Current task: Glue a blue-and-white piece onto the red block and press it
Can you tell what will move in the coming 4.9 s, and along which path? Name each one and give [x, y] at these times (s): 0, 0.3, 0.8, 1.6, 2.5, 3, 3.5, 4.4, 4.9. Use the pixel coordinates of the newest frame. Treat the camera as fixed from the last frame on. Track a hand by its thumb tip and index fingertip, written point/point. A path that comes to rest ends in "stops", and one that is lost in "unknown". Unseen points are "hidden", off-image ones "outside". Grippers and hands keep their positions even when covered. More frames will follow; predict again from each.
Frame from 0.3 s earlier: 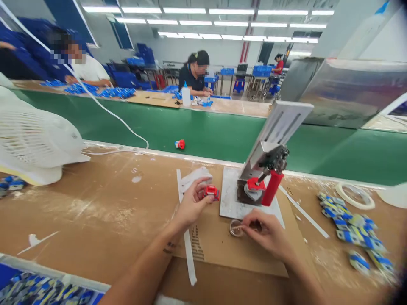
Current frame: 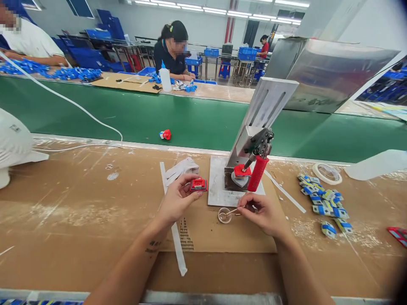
red toy block: [198, 185] [200, 189] [221, 208] [223, 210] [216, 206] [212, 203] [215, 204] [215, 205] [212, 201]
thin wooden glue stick: [231, 212] [231, 211] [244, 203] [232, 206] [245, 206] [227, 213] [238, 208] [230, 207] [233, 214]
left hand: [204, 191]/[199, 178] [207, 195]/[201, 182] [226, 214]/[224, 201] [229, 217]/[227, 203] [220, 211]/[222, 200] [214, 207]/[217, 198] [216, 209]/[221, 200] [218, 209]/[222, 200] [210, 205]/[217, 195]
right hand: [237, 207]/[239, 209] [236, 208]/[239, 210] [251, 204]/[257, 206] [240, 205]/[247, 207] [249, 206]/[254, 208] [233, 213]/[232, 216] [245, 208]/[251, 209] [237, 207]/[242, 209] [238, 215]/[239, 217]

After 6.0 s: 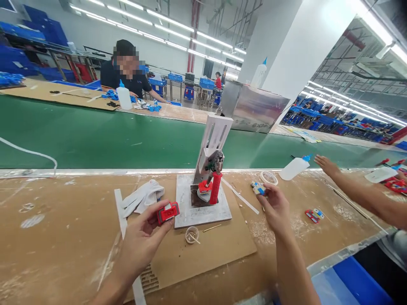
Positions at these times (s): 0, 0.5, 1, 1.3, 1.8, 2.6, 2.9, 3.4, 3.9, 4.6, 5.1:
red toy block: [167, 213] [171, 213] [173, 211] [174, 211] [171, 211] [195, 194] [196, 196] [200, 232] [203, 206] [204, 186] [205, 188]
blue-and-white toy piece: [258, 188] [211, 216] [189, 214] [182, 217] [175, 217] [185, 232] [189, 237] [197, 250] hidden hidden hidden
red toy block with blue-and-white piece attached: [205, 187] [205, 187] [205, 187] [205, 187] [205, 187] [205, 187] [208, 190] [222, 217] [315, 211] [327, 211] [327, 211]
red press lever handle: [215, 188] [215, 188] [215, 188] [215, 188] [215, 188] [218, 193] [235, 142] [215, 121] [215, 121] [224, 123] [223, 195]
left hand: [173, 218]/[168, 203] [170, 220]/[172, 202] [174, 223]/[175, 203] [174, 225]/[179, 204] [177, 224]/[173, 207] [192, 210]/[206, 200] [192, 211]/[205, 199] [189, 254]/[213, 237] unknown
right hand: [258, 196]/[260, 188] [214, 220]/[212, 201] [191, 221]/[191, 207] [186, 221]/[183, 210] [181, 223]/[176, 214] [224, 224]/[215, 213] [263, 155]/[246, 127] [224, 234]/[221, 209] [307, 206]/[315, 210] [231, 129]/[230, 116] [233, 199]/[231, 186]

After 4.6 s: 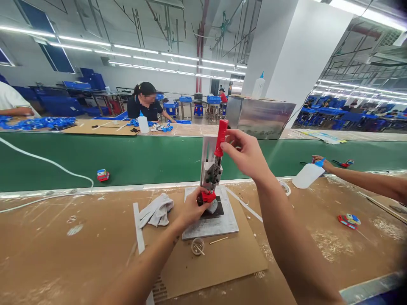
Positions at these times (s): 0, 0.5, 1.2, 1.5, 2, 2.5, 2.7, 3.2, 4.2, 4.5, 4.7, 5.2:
red press lever handle: [221, 138] [225, 205] [229, 205] [235, 200] [229, 202] [232, 201] [231, 202] [236, 197] [226, 200] [225, 198] [220, 196] [223, 195]
left hand: [210, 203]/[207, 195] [210, 206]/[210, 195] [211, 205]/[210, 196] [210, 205]/[212, 193] [216, 213]/[216, 195] [208, 207]/[215, 196] [207, 207]/[215, 195] [209, 204]/[214, 190] [210, 205]/[215, 193] [210, 205]/[216, 195] [210, 206]/[216, 195] [210, 206]/[213, 192]
right hand: [220, 145]/[219, 134] [228, 208]/[225, 195] [221, 204]/[216, 196] [226, 194]/[226, 176] [220, 201]/[222, 179] [223, 200]/[223, 179] [223, 200]/[222, 178] [227, 193]/[223, 174] [213, 198]/[213, 198] [213, 198]/[212, 197] [211, 197]/[212, 196] [211, 204]/[212, 208]

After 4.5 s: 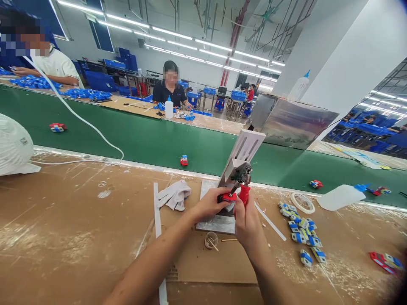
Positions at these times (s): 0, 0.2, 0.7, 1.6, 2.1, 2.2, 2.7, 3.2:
right hand: [237, 198]/[234, 197] [235, 196]/[233, 195] [232, 204]/[229, 207] [232, 209]/[225, 212] stops

